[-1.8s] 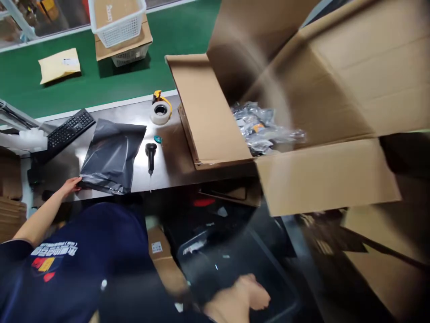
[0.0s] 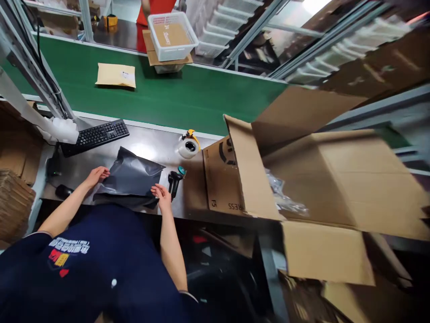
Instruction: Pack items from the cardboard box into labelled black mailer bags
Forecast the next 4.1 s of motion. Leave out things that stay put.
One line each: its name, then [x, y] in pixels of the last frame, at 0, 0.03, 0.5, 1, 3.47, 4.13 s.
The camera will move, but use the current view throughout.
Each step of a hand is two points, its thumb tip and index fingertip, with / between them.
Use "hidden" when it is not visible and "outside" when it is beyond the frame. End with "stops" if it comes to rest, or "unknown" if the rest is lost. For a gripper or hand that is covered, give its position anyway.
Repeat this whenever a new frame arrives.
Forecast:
black mailer bag: [132, 178] [132, 178] [134, 182] [135, 177] [135, 172] [140, 173]
left hand: [105, 170]/[108, 173] [103, 173]/[106, 174] [94, 196]/[102, 194] [106, 175]/[105, 178] outside [82, 108]/[82, 110]
right hand: [158, 189]/[156, 188] [157, 192]/[155, 191] [156, 227]/[148, 209] unknown

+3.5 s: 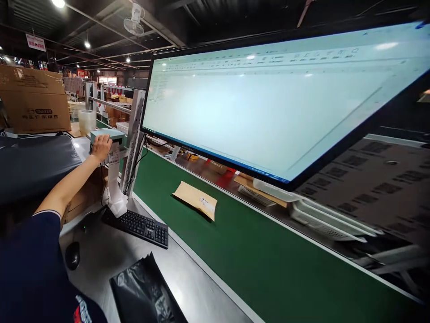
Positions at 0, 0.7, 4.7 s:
black mailer bag: [144, 294] [149, 304] hidden
left hand: [110, 144]/[112, 143] [143, 196]/[142, 197] unknown

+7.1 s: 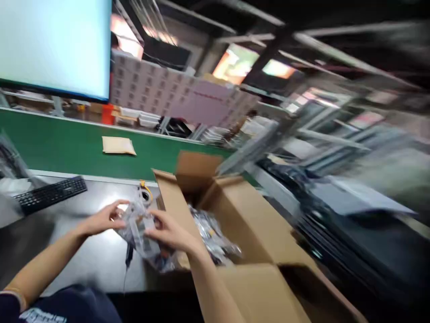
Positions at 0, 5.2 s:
clear packet of colourful cards with barcode: [144, 235] [61, 213]
left hand: [122, 223]/[125, 216] [49, 224]/[51, 220]

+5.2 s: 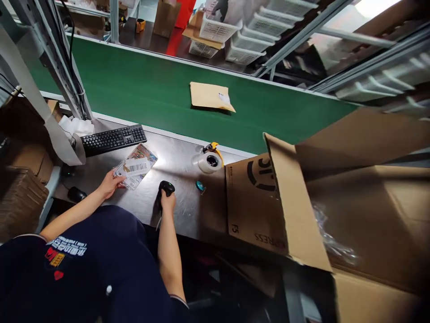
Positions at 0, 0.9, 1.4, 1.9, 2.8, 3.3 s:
clear packet of colourful cards with barcode: [136, 167] [146, 167] [147, 168] [147, 173] stops
left hand: [128, 176]/[125, 171] [135, 189]/[132, 178] unknown

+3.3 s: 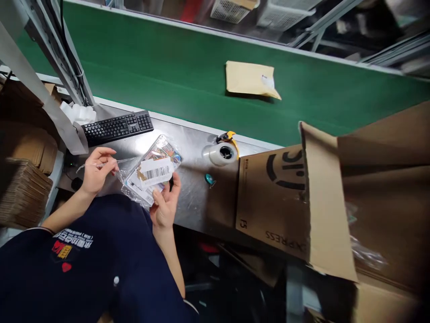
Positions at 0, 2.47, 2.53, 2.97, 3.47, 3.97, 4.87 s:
clear packet of colourful cards with barcode: [151, 171] [162, 174] [164, 172] [159, 176] [163, 170] [160, 181] [175, 179]
left hand: [118, 162]/[116, 156] [119, 157]/[118, 158] [114, 154]/[114, 154] [148, 161]/[146, 145] [153, 155]/[150, 163] [151, 158]/[150, 156] [139, 161]/[138, 165]
right hand: [152, 188]/[172, 172] [167, 173]/[165, 166] [167, 172]/[166, 166] [158, 178]/[162, 172] [153, 183]/[159, 175] [161, 181]/[165, 173] unknown

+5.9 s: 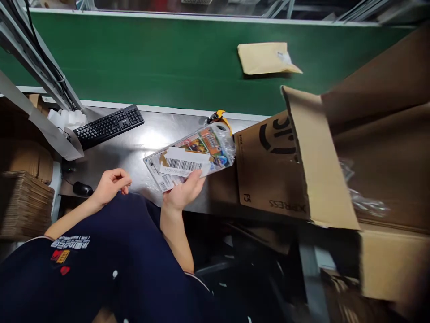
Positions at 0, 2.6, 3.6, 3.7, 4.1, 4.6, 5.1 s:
clear packet of colourful cards with barcode: [191, 157] [131, 183] [134, 180] [134, 180] [131, 179] [136, 175] [133, 177]
left hand: [135, 178]/[130, 184] [134, 176]/[128, 180] [129, 186]/[126, 190] [128, 186]/[126, 190] [123, 187]/[121, 188] [135, 179]/[132, 184] [132, 179]/[130, 182]
right hand: [199, 169]/[199, 158] [138, 183]/[143, 178] [137, 181]/[139, 186] [139, 181]/[140, 186] [139, 180]/[140, 184] [135, 179]/[134, 181] [134, 179]/[132, 184]

